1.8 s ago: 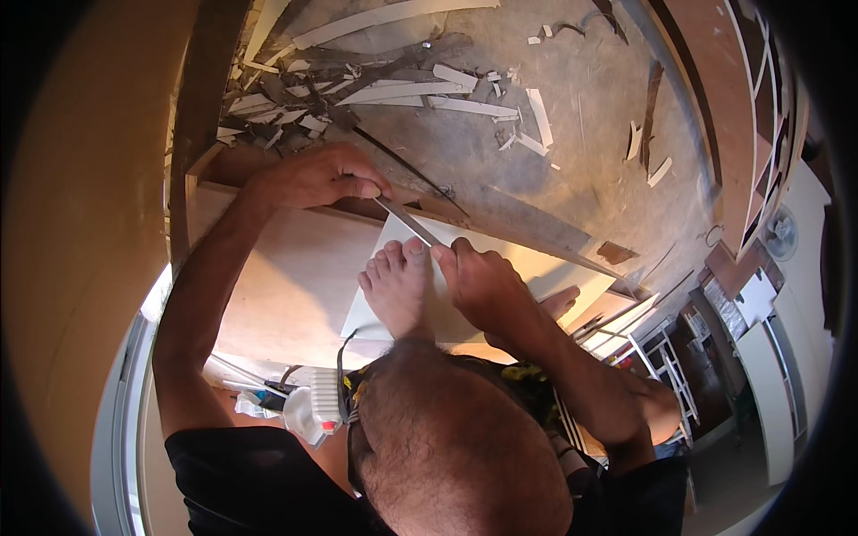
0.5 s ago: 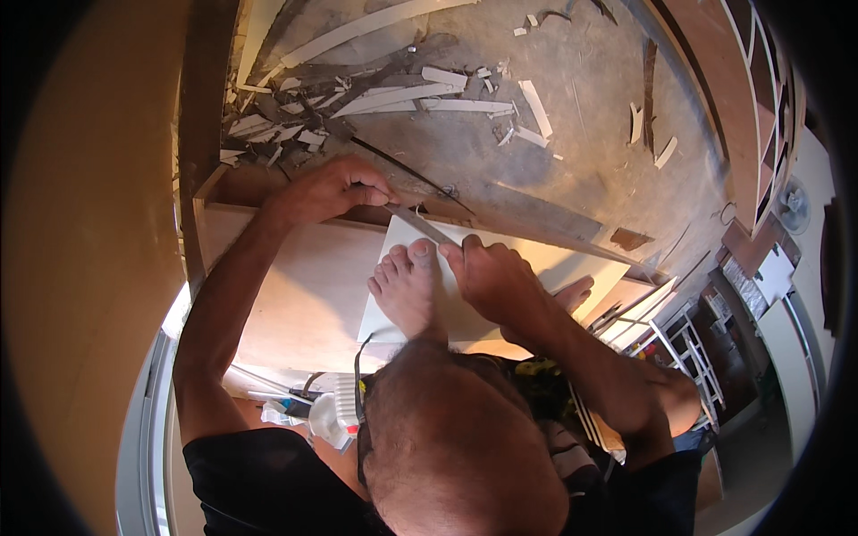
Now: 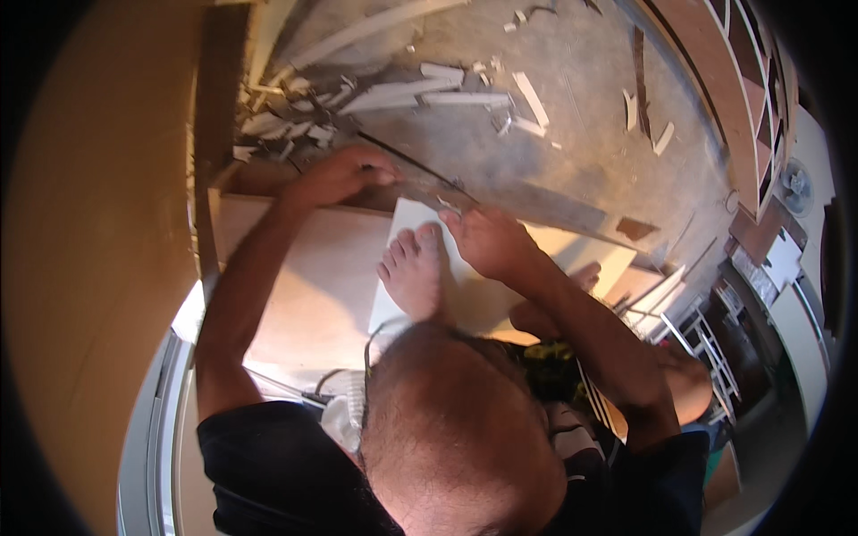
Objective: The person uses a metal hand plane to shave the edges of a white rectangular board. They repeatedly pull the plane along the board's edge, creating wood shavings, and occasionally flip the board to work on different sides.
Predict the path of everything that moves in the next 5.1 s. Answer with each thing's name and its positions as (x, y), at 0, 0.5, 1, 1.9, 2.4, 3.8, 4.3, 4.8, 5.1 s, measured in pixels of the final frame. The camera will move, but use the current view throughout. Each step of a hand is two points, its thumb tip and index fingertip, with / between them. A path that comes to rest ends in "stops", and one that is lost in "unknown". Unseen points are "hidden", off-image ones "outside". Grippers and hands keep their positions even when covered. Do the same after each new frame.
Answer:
long steel ruler: (429, 196) (437, 221) (447, 225) (470, 231) (476, 220) (497, 236) (506, 234) (524, 241) (526, 228)
left hand: (388, 190)/(394, 186) (392, 197)/(406, 193) (404, 201)/(416, 200) (421, 206)/(438, 204) (428, 198)/(445, 199) (451, 213)/(466, 213) (459, 209)/(472, 212) (482, 215)/(491, 216) (490, 207)/(502, 208)
right hand: (446, 229)/(465, 238) (460, 242)/(487, 258) (472, 244)/(496, 260) (495, 253)/(522, 271) (500, 238)/(524, 258) (522, 257)/(546, 275) (537, 255)/(553, 271) (543, 261)/(563, 273) (547, 248)/(565, 258)

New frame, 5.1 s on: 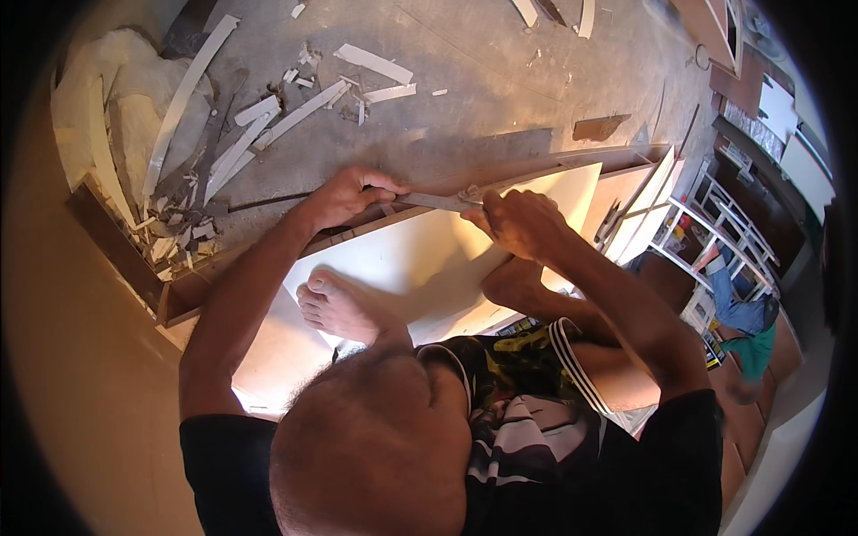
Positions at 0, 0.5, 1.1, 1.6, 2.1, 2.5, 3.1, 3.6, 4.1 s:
long steel ruler: (441, 202) (478, 210) (500, 201) (488, 216) (514, 208) (505, 183) (514, 189) (521, 196) (534, 185)
left hand: (393, 197)/(408, 190) (422, 200)/(435, 194) (449, 191)/(459, 185) (436, 200)/(447, 195) (465, 197)/(475, 192) (457, 174)/(468, 169) (469, 181)/(478, 177) (478, 183)/(486, 181) (486, 180)/(498, 178)
right hand: (471, 217)/(501, 215) (506, 225)/(533, 222) (526, 217)/(552, 218) (517, 228)/(544, 231) (545, 222)/(567, 230) (530, 191)/(553, 195) (540, 203)/(561, 204) (550, 210)/(569, 213) (560, 203)/(580, 208)

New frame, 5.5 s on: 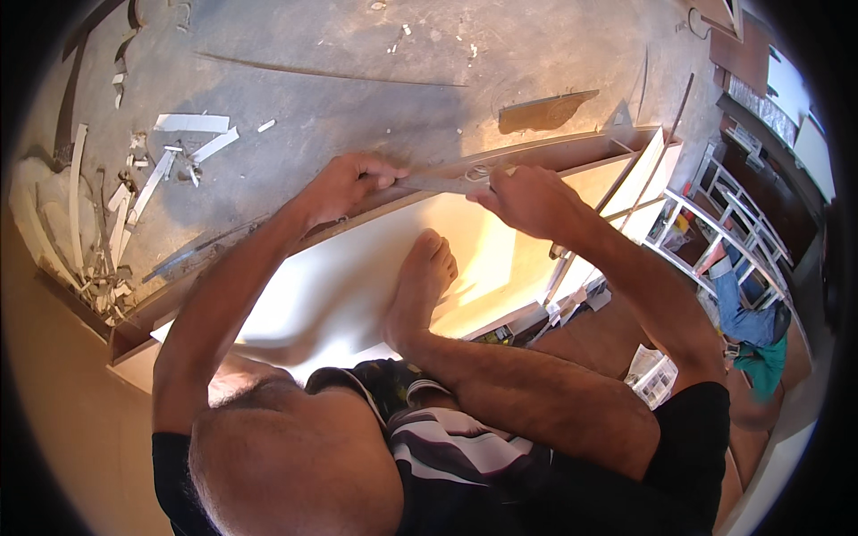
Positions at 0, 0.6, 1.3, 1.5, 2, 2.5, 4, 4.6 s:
long steel ruler: (444, 185) (474, 185) (506, 176) (494, 169) (497, 176) (479, 98) (314, 174) (461, 88)
left hand: (390, 181)/(405, 174) (416, 177)/(428, 172) (451, 170)/(463, 168) (443, 164)/(452, 160) (439, 170)/(449, 165) (317, 181)/(294, 206) (347, 260)/(348, 217) (228, 300)/(213, 274)
right hand: (474, 197)/(509, 195) (503, 195)/(536, 199) (536, 191)/(562, 197) (523, 179)/(541, 181) (523, 186)/(526, 175) (501, 150)/(519, 158) (387, 214)/(409, 192) (509, 149)/(525, 144)

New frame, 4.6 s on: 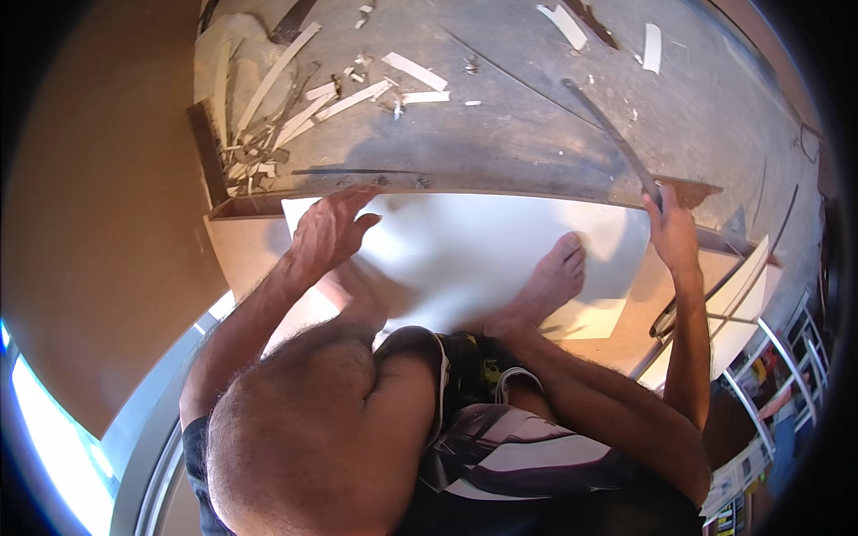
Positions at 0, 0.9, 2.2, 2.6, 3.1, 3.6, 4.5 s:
long steel ruler: (617, 137) (486, 94) (310, 172) (284, 224) stops
left hand: (371, 218)/(370, 191) (271, 233)/(260, 220) (251, 192)/(258, 184) (278, 222)/(272, 221) (295, 213)/(277, 220) stops
right hand: (644, 196)/(656, 198) (526, 175)/(543, 166) (370, 161)/(395, 159) (314, 200)/(337, 207) (314, 198)/(341, 210) (315, 198)/(344, 208) (315, 196)/(344, 202)

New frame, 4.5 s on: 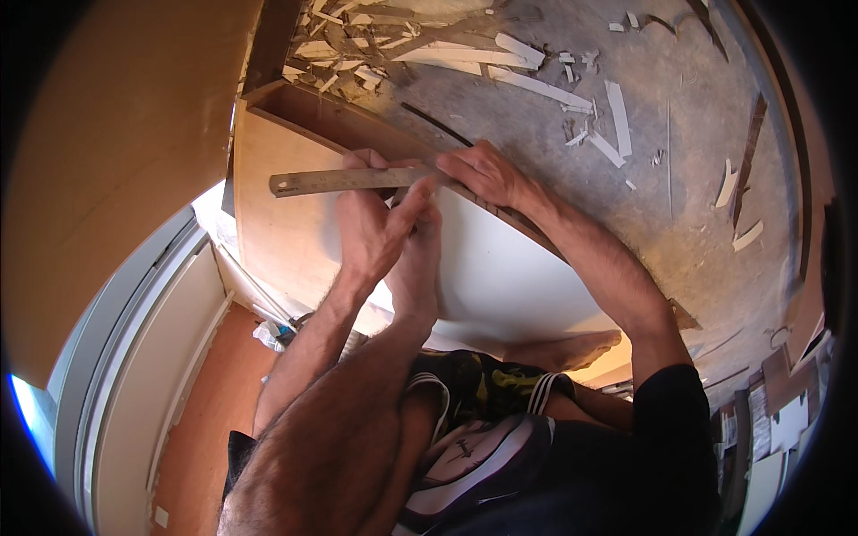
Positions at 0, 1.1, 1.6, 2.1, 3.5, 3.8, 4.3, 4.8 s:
long steel ruler: (373, 178) (379, 179) (376, 175) (384, 167) (647, 325) (650, 324) (695, 320) (700, 313)
left hand: (427, 184)/(385, 173) (441, 188)/(407, 165) (440, 183)/(409, 163) (442, 180)/(405, 153) (457, 171)/(472, 148) (485, 226)/(489, 187) (380, 152)/(380, 113) (261, 166)/(220, 55)
right hand: (437, 161)/(454, 177) (439, 160)/(447, 171) (438, 157)/(445, 170) (438, 154)/(447, 167) (657, 356)/(653, 357) (663, 359)/(662, 358) (678, 349)/(671, 341) (654, 327)/(658, 335)

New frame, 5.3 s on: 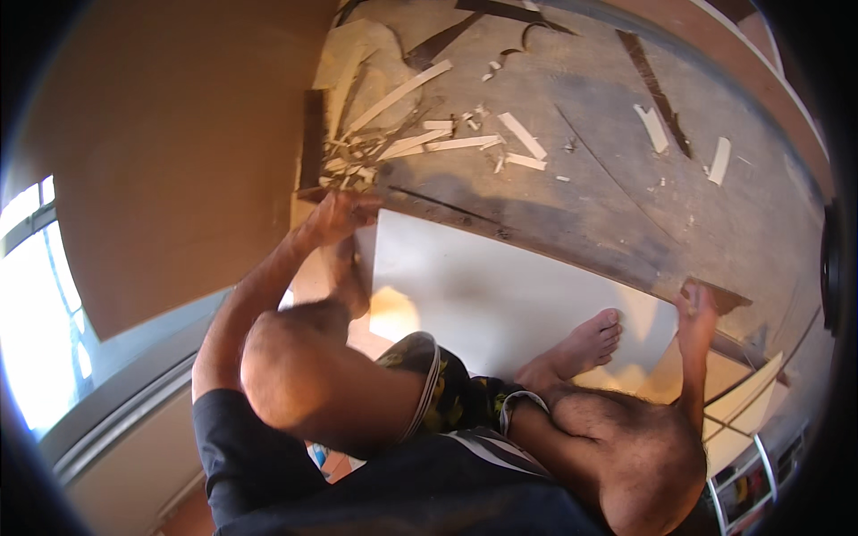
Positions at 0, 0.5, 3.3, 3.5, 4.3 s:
long steel ruler: (648, 240) (539, 212) hidden hidden (409, 266)
left hand: (370, 217)/(377, 202) (392, 214)/(389, 210) (358, 229)/(364, 226) stops
right hand: (676, 299)/(689, 295) (592, 266)/(607, 245) unknown

